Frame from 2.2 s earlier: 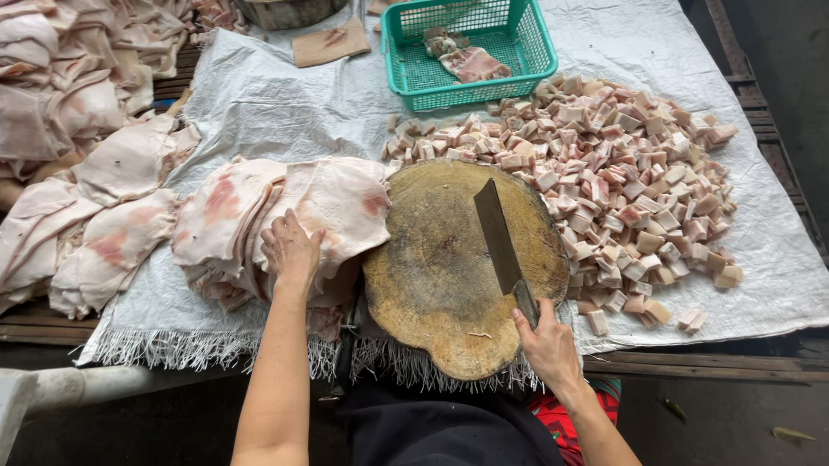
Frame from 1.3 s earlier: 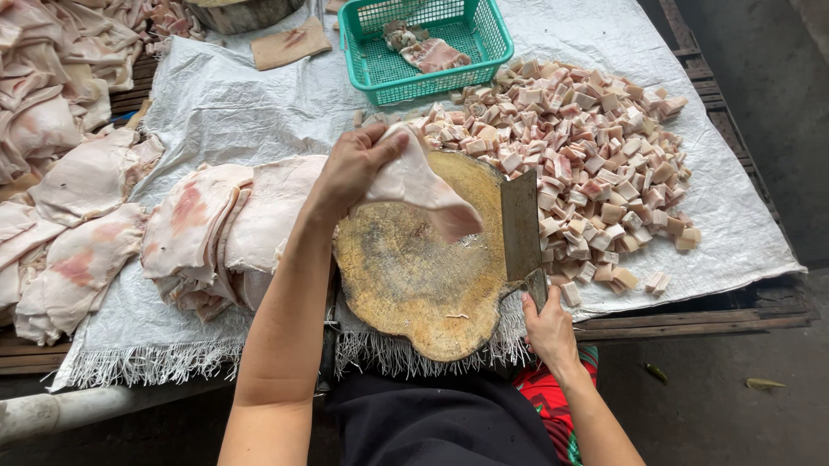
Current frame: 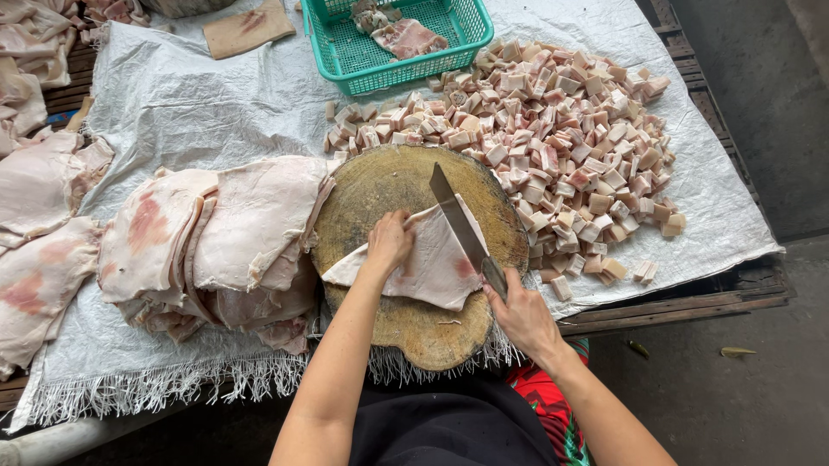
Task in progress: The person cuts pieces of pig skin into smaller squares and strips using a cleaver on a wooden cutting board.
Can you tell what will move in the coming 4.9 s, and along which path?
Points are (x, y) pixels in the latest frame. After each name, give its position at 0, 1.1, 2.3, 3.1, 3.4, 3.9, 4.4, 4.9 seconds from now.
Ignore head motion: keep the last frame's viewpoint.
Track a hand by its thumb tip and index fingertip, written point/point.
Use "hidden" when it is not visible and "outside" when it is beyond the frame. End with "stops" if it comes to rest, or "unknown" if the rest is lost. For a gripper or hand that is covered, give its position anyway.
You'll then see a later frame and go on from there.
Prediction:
steel cleaver: (464, 227) (443, 175) (473, 245) (459, 231) (439, 244) (431, 238) (414, 188) (459, 256)
triangular sheet of pig skin: (425, 256) (426, 267) (426, 259) (426, 253) (416, 261) (415, 263) (411, 265) (407, 270)
left hand: (413, 230)/(406, 215) (426, 238)/(435, 220) (426, 259)/(432, 243) (414, 224)/(400, 222) (405, 234)/(393, 225) (403, 236)/(397, 223) (413, 237)/(420, 226) (400, 263)/(417, 249)
right hand: (488, 286)/(500, 282) (467, 225)/(481, 227) (494, 311)/(512, 297) (485, 299)/(496, 280) (464, 303)/(479, 285) (453, 292)/(470, 259) (440, 242)/(455, 233) (488, 329)/(500, 309)

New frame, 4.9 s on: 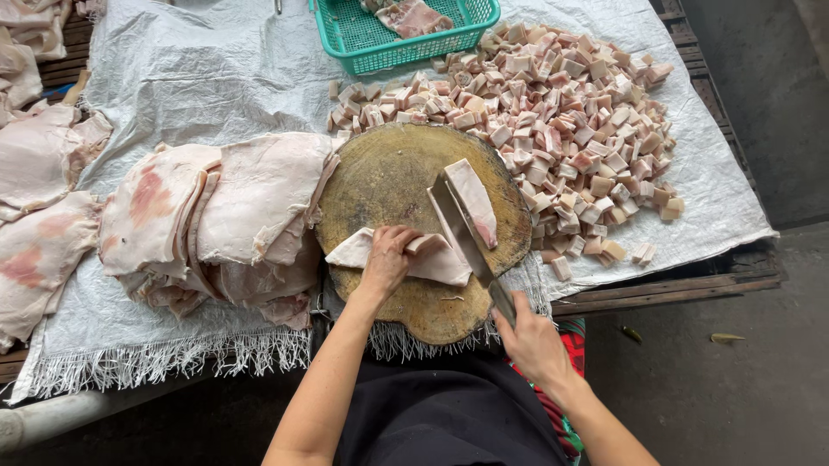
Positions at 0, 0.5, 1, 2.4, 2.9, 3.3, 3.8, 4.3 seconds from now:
steel cleaver: (466, 241) (489, 212) (450, 222) (421, 188) (404, 191) (433, 192) (447, 236) (437, 238)
triangular sheet of pig skin: (412, 255) (411, 256) (401, 258) (409, 244) (403, 247) (399, 253) (396, 257) (391, 259)
left hand: (405, 247)/(422, 234) (407, 247)/(418, 236) (384, 260)/(395, 250) (395, 226)/(388, 216) (394, 223)/(401, 208) (385, 248)/(402, 226) (390, 257)/(405, 247) (383, 269)/(398, 256)
right hand: (494, 313)/(506, 293) (497, 309)/(513, 289) (478, 282)/(491, 269) (446, 272)/(462, 255) (436, 249)/(448, 239) (467, 264)/(479, 250) (484, 315)/(494, 296) (462, 300)/(478, 289)

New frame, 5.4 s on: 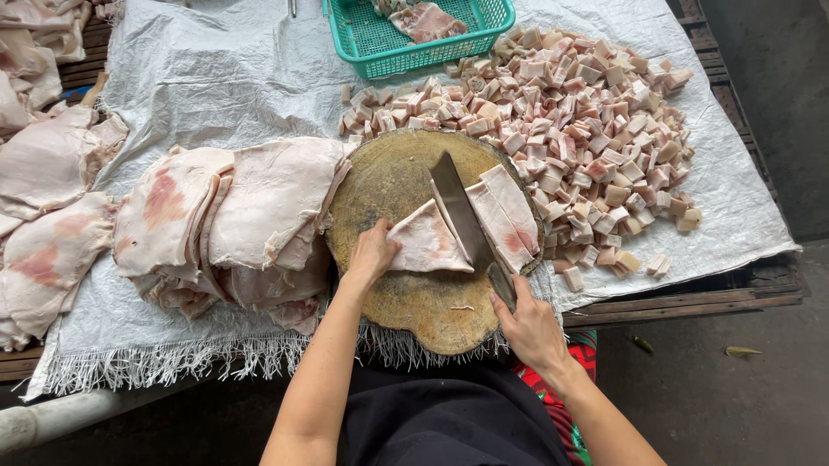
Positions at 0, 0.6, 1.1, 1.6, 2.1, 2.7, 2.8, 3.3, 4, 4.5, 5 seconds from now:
steel cleaver: (466, 224) (426, 228) (421, 191) (445, 215) (440, 256) (462, 239) (458, 238) (433, 244) (424, 229) (435, 245) (407, 211)
triangular sheet of pig skin: (424, 243) (418, 248) (417, 250) (418, 265) (401, 299) (425, 249) (422, 249) (416, 251) (415, 251) (410, 256) (412, 258)
short strip of pig skin: hidden hidden hidden hidden (445, 243) (470, 235) (468, 235) (455, 234) stops
left hand: (399, 243)/(391, 225) (405, 232)/(402, 217) (408, 241)/(406, 223) (396, 265)/(412, 254) (389, 289)/(396, 278) (409, 250)/(395, 241) (404, 242)/(395, 232) (399, 242)/(398, 228) (392, 245)/(404, 228) (402, 248)/(401, 242) (394, 263)/(387, 256)
right hand: (494, 294)/(507, 279) (453, 286)/(469, 277) (450, 246)/(465, 243) (475, 309)/(486, 287) (471, 315)/(484, 300) (486, 301)/(501, 293) (481, 301)/(494, 295) (463, 306)/(475, 291) (452, 287)/(465, 276) (463, 306)/(475, 292) (444, 310)/(456, 290)

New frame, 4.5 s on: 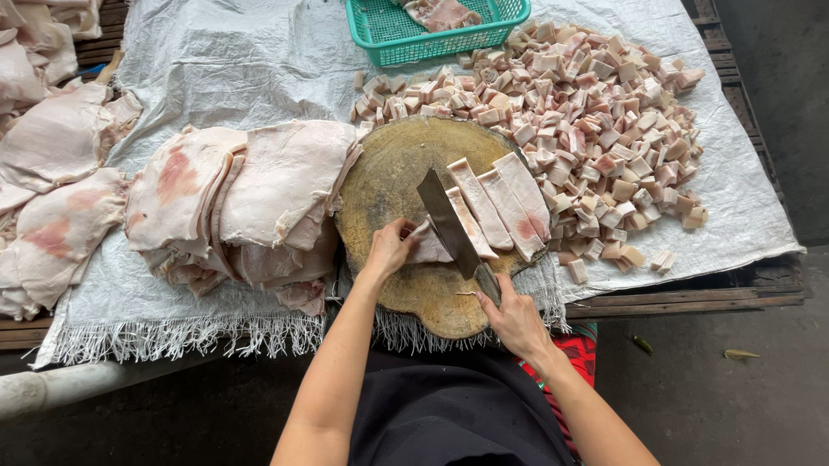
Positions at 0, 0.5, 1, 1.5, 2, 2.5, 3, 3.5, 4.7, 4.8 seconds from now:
steel cleaver: (453, 232) (429, 195) (419, 212) (446, 246) (417, 223) (440, 228) (529, 215) (562, 213) (525, 222) (527, 220)
triangular sheet of pig skin: (426, 243) (428, 245) (420, 247) (417, 246) (420, 250) (408, 260) hidden hidden hidden hidden
short strip of pig skin: (471, 223) (471, 223) (471, 223) (471, 223) (471, 223) (471, 223) (471, 223) (471, 223) (381, 252) (378, 250)
long strip of pig skin: (481, 203) (481, 203) (481, 203) (481, 203) (481, 203) (481, 203) (481, 203) (481, 203) (390, 227) (391, 223)
tapered strip of pig skin: (523, 194) (523, 194) (523, 194) (523, 194) (523, 194) (523, 194) (523, 194) (523, 194) (429, 227) (435, 225)
red-spotted strip of pig skin: (512, 214) (512, 214) (512, 214) (512, 214) (512, 214) (512, 214) (512, 214) (512, 214) (417, 262) (424, 260)
left hand: (419, 235)/(417, 230) (410, 250)/(403, 242) (408, 252)/(410, 244) (407, 251)/(404, 245) (407, 249)/(405, 250) (405, 261)/(402, 254) (434, 245)/(420, 230) (546, 124)/(533, 98) (375, 246)/(349, 215) (377, 239)/(348, 208)
right hand: (479, 293)/(490, 281) (461, 295)/(473, 276) (448, 268)/(462, 256) (477, 309)/(489, 292) (447, 301)/(461, 281) (465, 282)/(471, 282) (541, 289)/(554, 276) (574, 276)/(591, 264) (538, 286)/(556, 269) (539, 286)/(557, 269)

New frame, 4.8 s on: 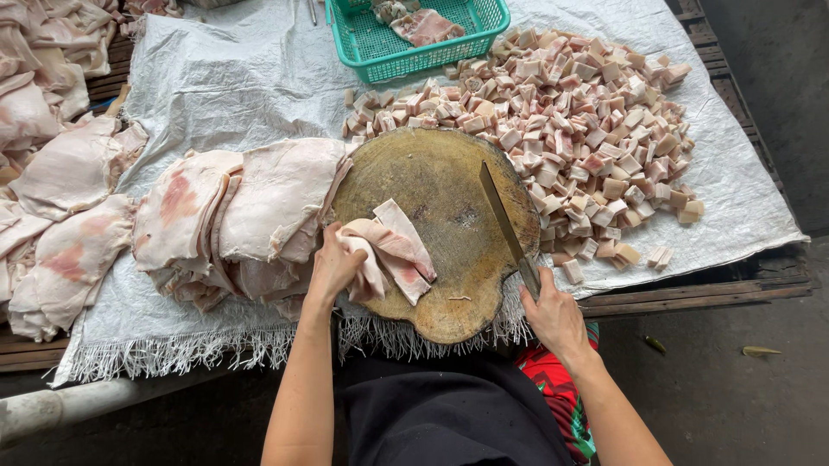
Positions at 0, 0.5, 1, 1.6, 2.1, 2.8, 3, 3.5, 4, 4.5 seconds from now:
steel cleaver: (506, 224) (512, 222) (520, 217) (485, 220) (495, 168) (483, 167) (462, 218) (482, 200) (464, 231) (503, 215)
short strip of pig skin: (364, 263) (389, 239) (465, 234) (467, 234) (468, 236) (462, 238) (459, 237) (455, 237) hidden hidden
long strip of pig skin: (376, 236) (402, 225) (375, 234) (375, 234) (375, 234) (375, 234) (375, 234) (375, 234) (377, 231) (383, 201)
red-spotted strip of pig skin: (402, 269) (400, 249) stops
left hand: (363, 252)/(334, 224) (400, 234)/(392, 234) (460, 235)/(449, 228) (449, 241)/(444, 237) (456, 234)/(452, 233) (454, 233)/(453, 233) (456, 235)/(451, 235) (427, 230)/(425, 218) (355, 254)/(329, 230) (383, 205)/(388, 195)
right hand: (522, 288)/(539, 270) (527, 287)/(543, 272) (531, 277)/(541, 277) (506, 276)/(523, 267) (515, 258)/(528, 249) (501, 261)/(514, 247) (483, 276)/(499, 265) (502, 265)/(511, 261) (491, 290)/(504, 285) (516, 274)/(532, 267)

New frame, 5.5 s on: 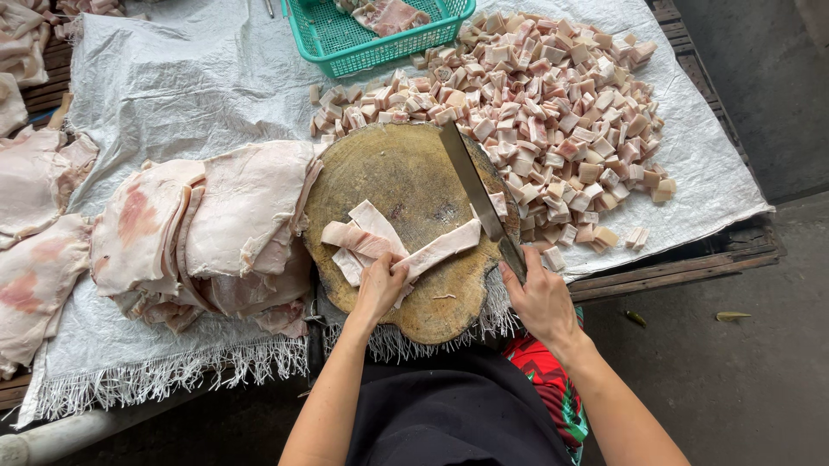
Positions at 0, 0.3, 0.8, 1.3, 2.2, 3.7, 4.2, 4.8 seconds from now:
steel cleaver: (478, 194) (463, 221) (486, 173) (460, 210) (469, 198) (449, 216) (437, 264) (477, 219)
tapered strip of pig skin: (359, 239) (359, 239) (359, 239) (359, 239) (359, 239) (359, 239) (362, 251) (428, 230)
left hand: (404, 264)/(401, 262) (407, 265)/(402, 262) (410, 242)/(406, 236) (407, 247)/(403, 242) (420, 240)/(413, 236) (416, 237)/(414, 229) (342, 256)/(345, 228) (427, 232)/(416, 237)
right hand: (503, 266)/(518, 253) (486, 278)/(503, 268) (506, 244)/(517, 238) (485, 272)/(501, 264) (493, 264)/(506, 259) (476, 283)/(483, 281) (477, 316)/(487, 304) (498, 279)/(515, 273)

